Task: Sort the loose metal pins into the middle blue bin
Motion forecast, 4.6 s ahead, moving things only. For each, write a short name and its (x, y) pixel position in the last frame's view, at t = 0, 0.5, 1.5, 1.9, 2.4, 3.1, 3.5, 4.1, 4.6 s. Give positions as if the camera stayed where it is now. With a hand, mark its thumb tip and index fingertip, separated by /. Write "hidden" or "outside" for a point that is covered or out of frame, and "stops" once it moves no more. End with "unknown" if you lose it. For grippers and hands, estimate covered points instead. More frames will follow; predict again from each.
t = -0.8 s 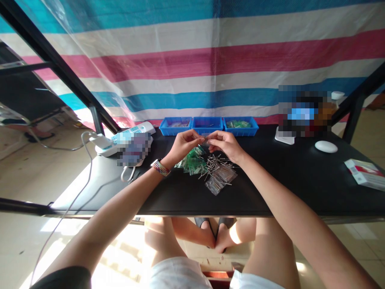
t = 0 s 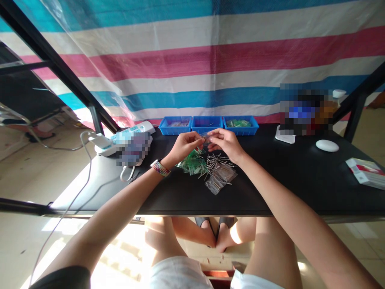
small clear plastic bag: (205, 143) (195, 124) hidden hidden hidden hidden hidden hidden hidden
small green plastic bag: hidden hidden (199, 154) (206, 137) (203, 135) (206, 137) (206, 138) (246, 120) hidden
left hand: (207, 141)/(202, 146) (194, 130)/(192, 135) (185, 127)/(190, 127) (199, 136)/(198, 131) (205, 140)/(198, 139) (203, 135)/(203, 138) (206, 137)/(205, 138) (196, 142)/(198, 142) (190, 147)/(191, 145)
right hand: (209, 138)/(210, 134) (209, 140)/(208, 136) (204, 154)/(196, 155) (208, 138)/(211, 135) (205, 137)/(205, 136) (210, 138)/(203, 134) (209, 135)/(210, 133) (253, 118)/(249, 114) (239, 125)/(238, 122)

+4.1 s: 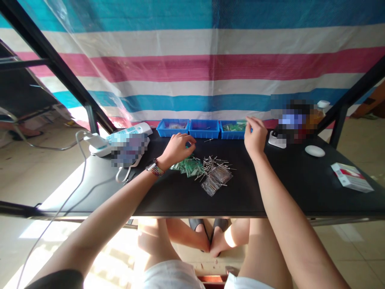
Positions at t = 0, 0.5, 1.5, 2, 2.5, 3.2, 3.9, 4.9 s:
small green plastic bag: hidden (186, 155) (198, 139) (200, 143) (200, 134) (247, 117) (237, 126) hidden
small green plastic bag: hidden hidden hidden hidden hidden hidden (178, 154) (207, 132)
left hand: (193, 145)/(196, 144) (187, 149)/(188, 147) (201, 138)/(194, 128) (195, 131)/(194, 146) (200, 139)/(193, 137) (197, 138)/(195, 140) (176, 159)/(176, 153) (198, 127)/(198, 144)
right hand: (248, 123)/(244, 119) (235, 129)/(234, 126) (197, 143)/(200, 142) (209, 139)/(199, 139) (209, 136)/(205, 127) (249, 121)/(245, 118) (243, 127)/(243, 123) (206, 135)/(205, 136)

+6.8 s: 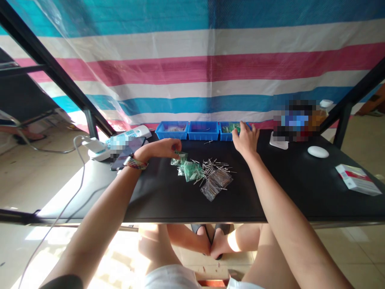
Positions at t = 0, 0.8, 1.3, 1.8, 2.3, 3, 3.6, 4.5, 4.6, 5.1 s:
small green plastic bag: (179, 158) (197, 146) (197, 141) (199, 143) (237, 120) (234, 128) hidden hidden hidden hidden
small green plastic bag: hidden hidden hidden (191, 169) (191, 169) (192, 171) (194, 154) (197, 143) (197, 144) (202, 137)
left hand: (181, 159)/(180, 152) (200, 146)/(194, 141) (193, 133)/(198, 149) (200, 144)/(200, 145) (198, 150)/(198, 151) (197, 171)/(194, 165) (198, 153)/(189, 152) (198, 140)/(191, 143) (198, 140)/(189, 146) (190, 132)/(194, 150)
right hand: (237, 130)/(241, 122) (200, 145)/(201, 142) (202, 143)/(201, 142) (204, 141)/(203, 135) (240, 120)/(240, 117) (238, 129)/(237, 119) (233, 129)/(232, 122) (198, 148)/(201, 144) (199, 147)/(202, 144) (205, 140)/(205, 138)

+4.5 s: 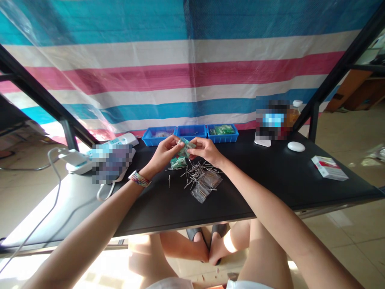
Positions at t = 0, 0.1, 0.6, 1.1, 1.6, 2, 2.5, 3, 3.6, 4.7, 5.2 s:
small green plastic bag: (184, 148) (185, 149) (189, 141) (188, 142) (189, 146) (224, 121) (216, 130) hidden hidden hidden hidden
small green plastic bag: (177, 163) (177, 163) (177, 163) (177, 163) (177, 163) (177, 163) (177, 163) (172, 157) (186, 145) (186, 146) (187, 143)
left hand: (185, 144)/(179, 148) (185, 144)/(177, 151) (177, 137)/(182, 154) (184, 145)/(184, 149) (187, 146)/(185, 152) (185, 145)/(186, 148) (183, 159)/(185, 155) (178, 155)/(179, 150) (185, 146)/(181, 138) (179, 138)/(184, 156) (185, 145)/(185, 150)
right hand: (185, 152)/(189, 148) (186, 151)/(189, 148) (192, 143)/(193, 142) (192, 145)/(189, 143) (192, 145)/(193, 143) (223, 123)/(222, 121) (218, 134)/(213, 128) (217, 133)/(213, 130) (188, 146)/(190, 140) (189, 148)/(188, 145) (193, 145)/(189, 135)

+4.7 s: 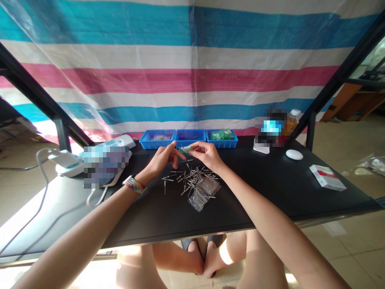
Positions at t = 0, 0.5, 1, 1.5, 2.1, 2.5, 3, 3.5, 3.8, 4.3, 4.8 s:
small green plastic bag: (185, 151) (186, 147) (188, 150) (233, 122) (221, 134) hidden hidden hidden hidden hidden hidden
small clear plastic bag: hidden hidden hidden hidden (209, 185) (209, 185) (209, 184) (193, 174) (192, 153) (187, 148) (184, 152)
left hand: (178, 142)/(182, 160) (184, 149)/(184, 154) (187, 151)/(185, 155) (183, 150)/(183, 154) (188, 159)/(189, 161) (200, 185)/(207, 174) (204, 187)/(212, 181) (201, 173)/(204, 170) (189, 151)/(191, 157) (185, 146)/(184, 150) (181, 144)/(185, 154)
right hand: (188, 152)/(188, 150) (193, 149)/(189, 140) (190, 151)/(192, 148) (234, 127)/(232, 123) (228, 138)/(222, 136) (228, 139)/(223, 136) (229, 138)/(223, 131) (228, 138)/(222, 130) (210, 138)/(206, 136) (185, 150)/(189, 151) (188, 152)/(185, 153)

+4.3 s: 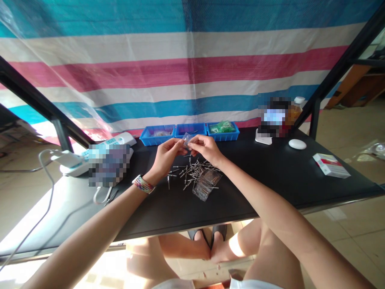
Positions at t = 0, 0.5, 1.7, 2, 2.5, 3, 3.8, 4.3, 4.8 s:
small clear plastic bag: (188, 143) (185, 146) (187, 143) (184, 144) (185, 141) (164, 131) (162, 133) hidden hidden
left hand: (185, 141)/(184, 145) (181, 139)/(186, 149) (181, 139)/(185, 152) (179, 139)/(183, 148) (182, 142)/(183, 142) (164, 133)/(163, 131) (200, 168)/(203, 166) (204, 182)/(214, 178) (206, 177)/(213, 175)
right hand: (186, 144)/(190, 146) (189, 146)/(186, 148) (190, 142)/(190, 141) (188, 146)/(187, 146) (192, 144)/(189, 140) (194, 143)/(192, 142) (200, 138)/(198, 139) stops

